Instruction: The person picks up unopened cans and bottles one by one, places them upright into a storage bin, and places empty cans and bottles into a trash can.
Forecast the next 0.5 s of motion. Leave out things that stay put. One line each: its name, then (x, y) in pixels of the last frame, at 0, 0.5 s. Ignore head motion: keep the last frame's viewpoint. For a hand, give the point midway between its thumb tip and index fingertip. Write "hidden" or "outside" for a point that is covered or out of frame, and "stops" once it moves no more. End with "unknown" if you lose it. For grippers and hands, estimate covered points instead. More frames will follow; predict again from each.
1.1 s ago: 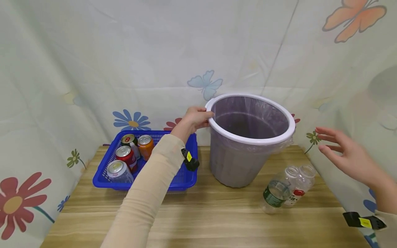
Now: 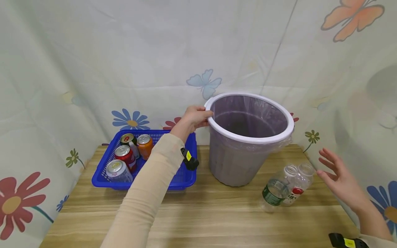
right hand: (318, 159) (315, 166)

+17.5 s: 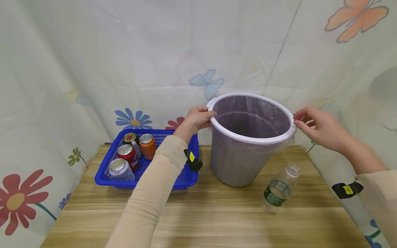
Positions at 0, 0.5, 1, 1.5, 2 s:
right hand: (294, 122) (300, 133) (304, 141) (302, 153) (299, 160)

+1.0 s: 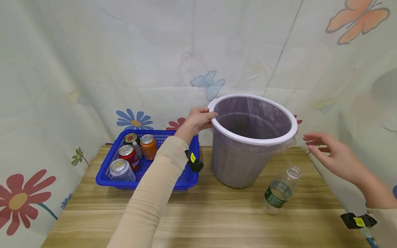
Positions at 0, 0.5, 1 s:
right hand: (305, 142) (303, 154) (300, 161)

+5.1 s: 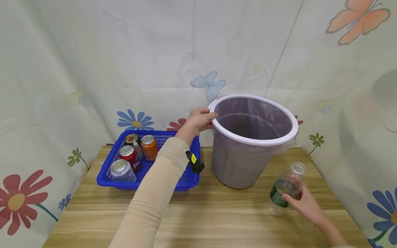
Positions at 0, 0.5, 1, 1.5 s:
clear bottle with dark green label: (285, 189) (290, 185) (295, 178) (301, 170)
right hand: (286, 183) (289, 177) (295, 171) (300, 163)

